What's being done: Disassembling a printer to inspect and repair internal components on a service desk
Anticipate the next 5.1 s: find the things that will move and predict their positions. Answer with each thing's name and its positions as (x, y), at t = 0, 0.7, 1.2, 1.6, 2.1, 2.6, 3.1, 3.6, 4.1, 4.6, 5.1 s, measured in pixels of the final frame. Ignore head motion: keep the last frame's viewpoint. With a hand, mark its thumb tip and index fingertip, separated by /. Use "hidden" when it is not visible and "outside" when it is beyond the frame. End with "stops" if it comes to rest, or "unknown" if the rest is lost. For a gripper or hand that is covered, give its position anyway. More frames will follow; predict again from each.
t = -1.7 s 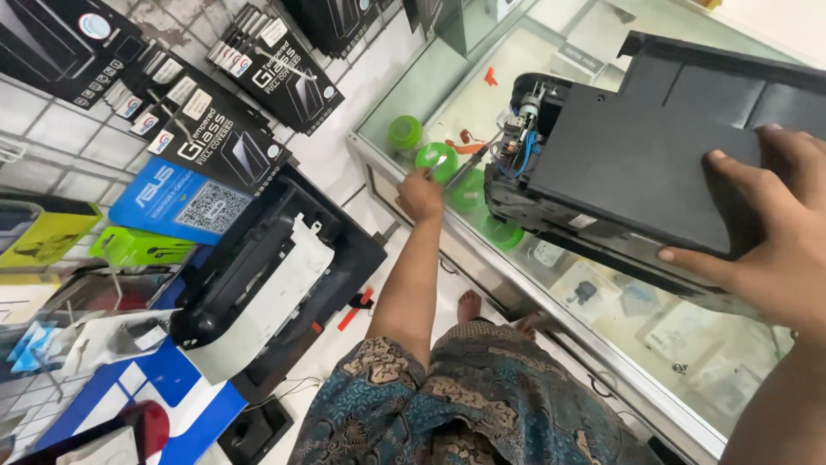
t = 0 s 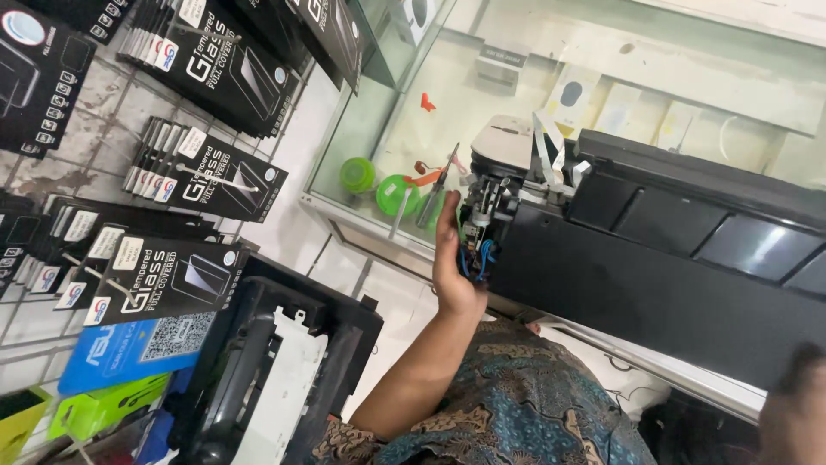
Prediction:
black and white printer: (652, 252) (612, 206) (593, 206) (587, 204) (594, 206) (616, 210) stops
white flat ribbon cable: (549, 149) (549, 149) (549, 149) (549, 149) (549, 149) (549, 149) (520, 148) (482, 159) (544, 218) (671, 232) (580, 136)
left hand: (449, 232)/(454, 196) (441, 221)/(450, 206) (438, 215)/(457, 210) (452, 209)/(465, 205) (422, 207)/(431, 198) (486, 203)/(494, 181) (490, 180)/(482, 177) (430, 159)/(448, 181) (513, 219)/(513, 226) (464, 197)/(469, 207) (548, 204)/(554, 206)
right hand: (791, 383)/(803, 377) (679, 346)/(722, 325) (645, 334)/(694, 310) (641, 331)/(687, 309) (721, 362)/(741, 317) (572, 219)/(573, 196) (566, 208)/(571, 193) (569, 218)/(569, 193) (564, 237)/(565, 223) outside (541, 250)/(545, 228)

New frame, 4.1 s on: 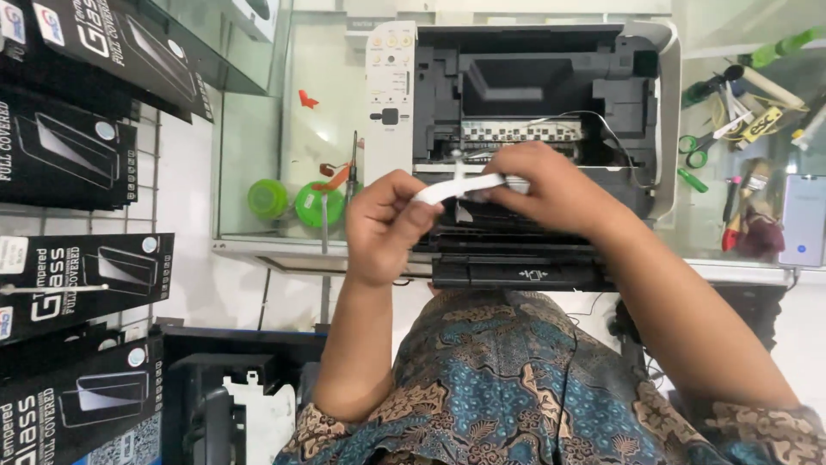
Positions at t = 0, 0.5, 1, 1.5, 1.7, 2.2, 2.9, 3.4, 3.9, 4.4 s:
white flat ribbon cable: (462, 186) (582, 160) (462, 90) (229, 133) (303, 127) (537, 156) (526, 192) (541, 198) (541, 202) (553, 191)
left hand: (430, 202)/(434, 207) (368, 199)/(381, 204) (460, 171)/(468, 169) (241, 129)/(272, 147) (320, 128)/(345, 136) (501, 210)/(503, 166) (407, 230)/(389, 226) (408, 238)/(407, 234) (411, 233)/(404, 231) (398, 238)/(396, 233)
right hand: (491, 193)/(486, 179) (785, 135)/(781, 122) (471, 219)/(466, 196) (616, 209)/(619, 162) (602, 233)/(600, 189) (513, 245)/(498, 151) (594, 176)/(577, 163) (580, 186)/(581, 190) (592, 191)/(583, 189) (600, 168)/(596, 169)

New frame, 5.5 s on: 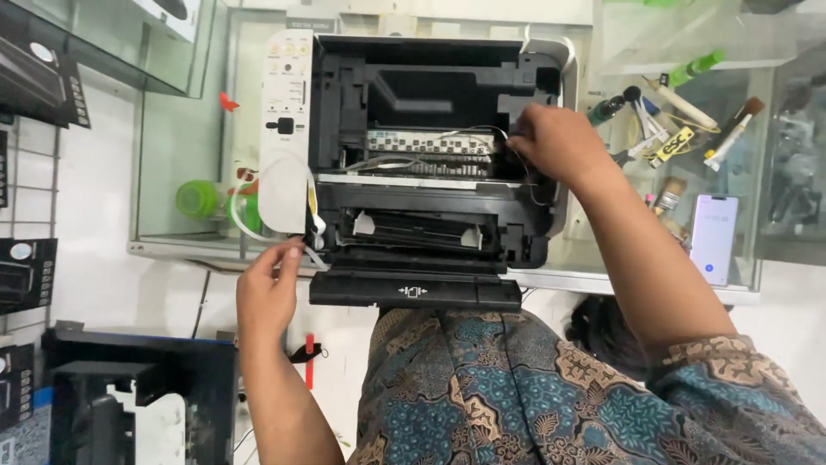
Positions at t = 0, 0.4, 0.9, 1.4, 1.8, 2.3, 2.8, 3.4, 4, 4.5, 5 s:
white flat ribbon cable: (265, 207) (262, 189) (383, 235) (344, 253) (385, 270) (326, 315) outside outside stops
thin white cable: (484, 129) (458, 101) (506, 235) (473, 205) (414, 183) (320, 280) outside (81, 411) stops
left hand: (293, 249)/(300, 242) (271, 263)/(276, 248) (342, 281)/(329, 263) (123, 299)/(175, 289) (391, 257)/(388, 220) (355, 328)/(325, 290) (268, 435)/(288, 399) (283, 418)/(283, 399) (290, 368)/(300, 354) (308, 253)/(302, 246) (330, 245)/(325, 247)
right hand: (506, 146)/(516, 135) (503, 136)/(506, 137) (356, 329)/(325, 322) (534, 188)/(533, 188) (450, 185)/(449, 198) (303, 292)/(297, 269) outside (77, 425)/(59, 415) (356, 402)/(341, 390) (465, 207)/(458, 192) (394, 177)/(390, 167)

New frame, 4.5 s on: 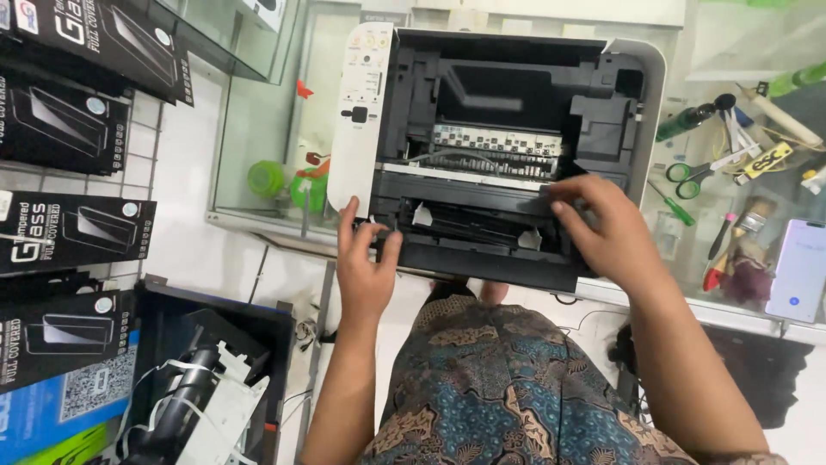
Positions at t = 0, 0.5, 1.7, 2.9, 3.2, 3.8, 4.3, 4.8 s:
left hand: (389, 235)/(383, 228) (409, 229)/(401, 231) (395, 266)/(400, 256) (379, 214)/(359, 180) (407, 220)/(346, 152) (398, 220)/(351, 152) (392, 228)/(350, 158) (503, 245)/(530, 223)
right hand: (555, 206)/(549, 190) (476, 169)/(471, 159) (557, 220)/(550, 205) (446, 228)/(454, 217) (423, 235)/(403, 195) (435, 225)/(411, 195) (472, 193)/(459, 164) (594, 234)/(675, 206)

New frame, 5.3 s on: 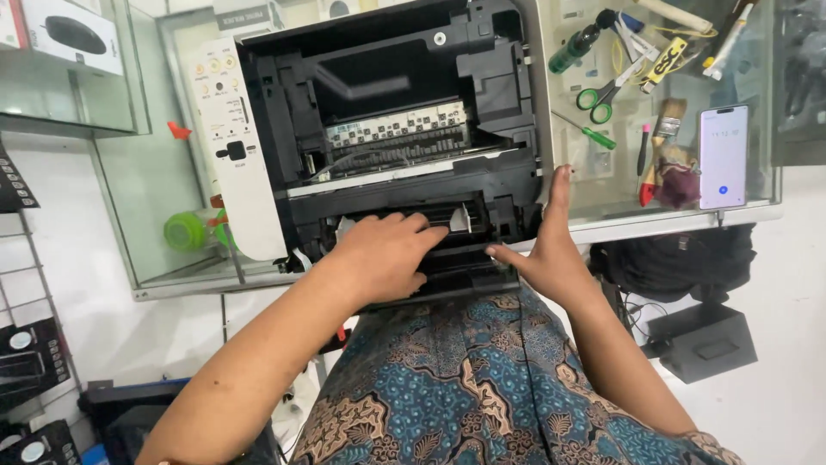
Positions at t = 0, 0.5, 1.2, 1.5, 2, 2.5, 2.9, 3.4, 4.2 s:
left hand: (422, 278)/(440, 233) (438, 240)/(454, 206) (437, 241)/(477, 215) (424, 241)/(458, 227) (450, 228)/(452, 227) (447, 229)/(445, 227) (444, 231)/(443, 227) (421, 247)/(437, 217) (366, 248)/(367, 222)
right hand: (487, 249)/(562, 163) (493, 225)/(548, 146) (490, 240)/(515, 169) (494, 241)/(516, 171) (491, 234)/(502, 176) (491, 226)/(494, 200) (491, 225)/(497, 204) (524, 231)/(517, 201) (490, 292)/(490, 273)

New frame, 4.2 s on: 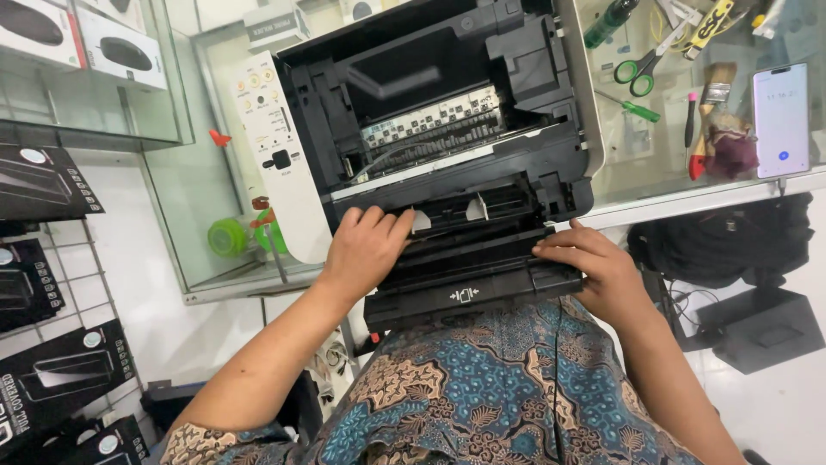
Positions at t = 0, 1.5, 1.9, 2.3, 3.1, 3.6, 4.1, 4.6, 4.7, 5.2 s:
left hand: (407, 236)/(407, 210) (289, 100)/(245, 86) (294, 102)/(244, 88) (297, 108)/(244, 85) stops
right hand: (539, 271)/(538, 252) (423, 246)/(414, 216) (459, 215)/(438, 207) (452, 222)/(443, 211) (451, 229)/(439, 209) (459, 234)/(431, 214) (451, 229)/(432, 208) (449, 231)/(431, 211) (446, 229)/(430, 209) (458, 236)/(437, 208)

